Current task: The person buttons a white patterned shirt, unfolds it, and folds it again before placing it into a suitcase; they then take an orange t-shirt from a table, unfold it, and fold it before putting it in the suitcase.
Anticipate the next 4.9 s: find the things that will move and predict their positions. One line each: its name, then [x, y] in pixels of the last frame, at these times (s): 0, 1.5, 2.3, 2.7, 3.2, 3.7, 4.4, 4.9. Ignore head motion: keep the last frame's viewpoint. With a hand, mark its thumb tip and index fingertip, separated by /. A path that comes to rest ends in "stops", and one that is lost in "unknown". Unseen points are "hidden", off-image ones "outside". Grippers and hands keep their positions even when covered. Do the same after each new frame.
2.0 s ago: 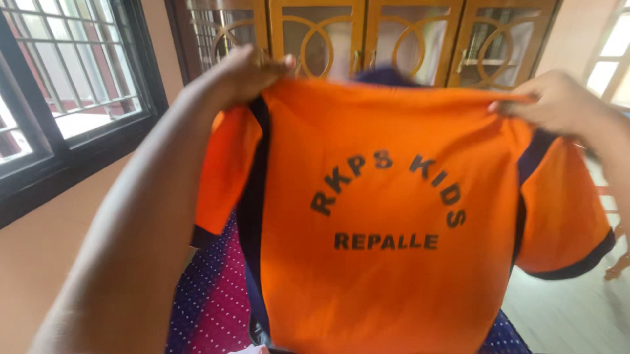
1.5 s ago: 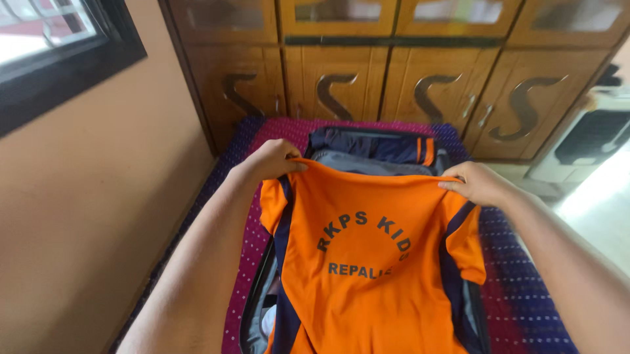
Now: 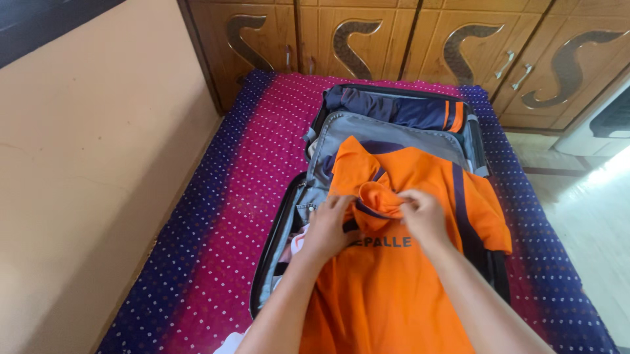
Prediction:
orange and navy t-shirt: [394, 261] [411, 275] [405, 272] [392, 284] [388, 294] outside outside outside
left hand: [360, 237]/[354, 201] [423, 236]/[414, 212] [370, 185]/[355, 164] [337, 260]/[307, 230] [317, 348]/[297, 329] outside/[322, 319] outside outside
right hand: [402, 203]/[401, 193] [521, 230]/[540, 216] [448, 251]/[450, 221] [444, 265]/[461, 237] outside/[498, 343] outside outside outside

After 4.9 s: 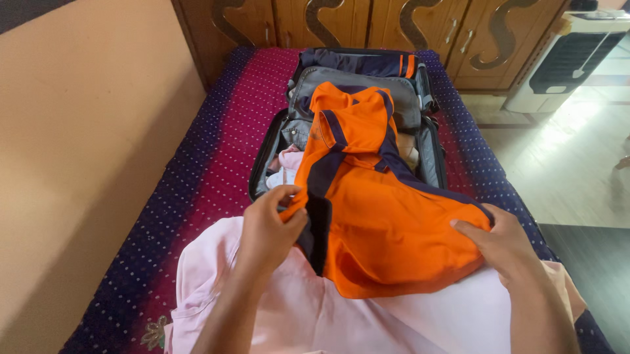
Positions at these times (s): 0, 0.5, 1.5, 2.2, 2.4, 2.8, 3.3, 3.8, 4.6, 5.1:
orange and navy t-shirt: [372, 202] [382, 197] [365, 187] [370, 182] [367, 173] [365, 174] [358, 186] [343, 188] [341, 172] [346, 174]
left hand: [303, 210]/[296, 190] [429, 267]/[444, 254] [361, 209]/[362, 214] [378, 195]/[355, 174] [363, 186]/[350, 181] [348, 175]/[343, 182] [352, 169]/[336, 178] [321, 140]/[299, 129] [311, 90]/[305, 89] [332, 134]/[319, 115]
right hand: [455, 224]/[464, 215] [457, 225]/[458, 220] [351, 291]/[342, 272] [376, 161]/[399, 147] [376, 142]/[411, 133] [377, 128]/[385, 135] [345, 139]/[351, 124] [340, 191]/[357, 156] [347, 178]/[351, 161] [350, 183]/[358, 158]

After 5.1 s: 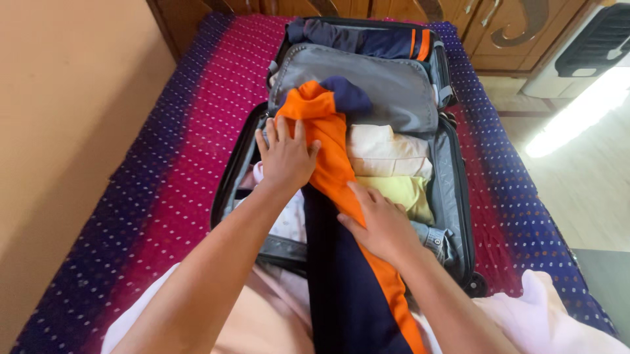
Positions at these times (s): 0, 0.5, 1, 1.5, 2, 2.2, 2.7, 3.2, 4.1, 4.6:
orange and navy t-shirt: [337, 202] [346, 243] [339, 243] [339, 252] [332, 250] [328, 257] [335, 208] [321, 147] [314, 149] [324, 211]
left hand: [319, 146]/[302, 120] outside/[380, 327] [347, 352]/[354, 324] outside/[363, 336] outside/[343, 334] outside/[313, 334] [306, 211]/[303, 182] [287, 86]/[268, 76] [321, 206]/[323, 177] [321, 277]/[331, 240]
right hand: [342, 218]/[352, 181] [354, 229]/[355, 185] outside/[375, 303] [409, 344]/[385, 309] [414, 297]/[390, 276] outside/[396, 278] [356, 204]/[350, 170] [325, 89]/[335, 79] [347, 210]/[340, 171] [367, 279]/[347, 230]

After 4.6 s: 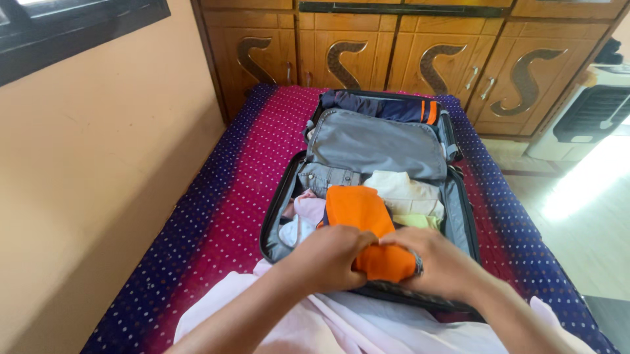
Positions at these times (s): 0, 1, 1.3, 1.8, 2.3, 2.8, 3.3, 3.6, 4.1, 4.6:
orange and navy t-shirt: [366, 226] [363, 243] [363, 245] [358, 234] [349, 226] [352, 222] [352, 208] [354, 200] [367, 207] [376, 239]
left hand: [363, 276]/[372, 249] [355, 263]/[339, 223] [350, 295]/[364, 253] [345, 233]/[335, 213] [331, 206]/[313, 211] [341, 248]/[337, 194] [344, 213]/[330, 203] [340, 203]/[328, 195] [362, 229]/[360, 203] [342, 246]/[354, 188]
right hand: [400, 284]/[384, 243] [386, 248]/[387, 229] [384, 247]/[388, 233] [368, 262]/[380, 214] [361, 215]/[370, 225] [365, 208]/[378, 207] [367, 209]/[393, 200] [380, 203]/[421, 192] [371, 194]/[366, 190] [391, 216]/[366, 227]

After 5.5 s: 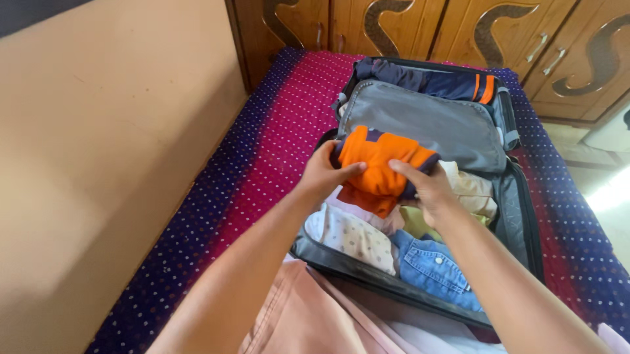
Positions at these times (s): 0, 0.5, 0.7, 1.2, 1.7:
orange and navy t-shirt: [382, 167] [368, 186] stops
left hand: [362, 167]/[349, 152] [356, 185]/[332, 156] [366, 187]/[368, 155] [366, 196]/[356, 163] [376, 200]/[369, 168]
right hand: [397, 166]/[401, 157] [383, 180]/[406, 143] [376, 187]/[378, 158] [371, 201]/[375, 167] [372, 204]/[374, 166]

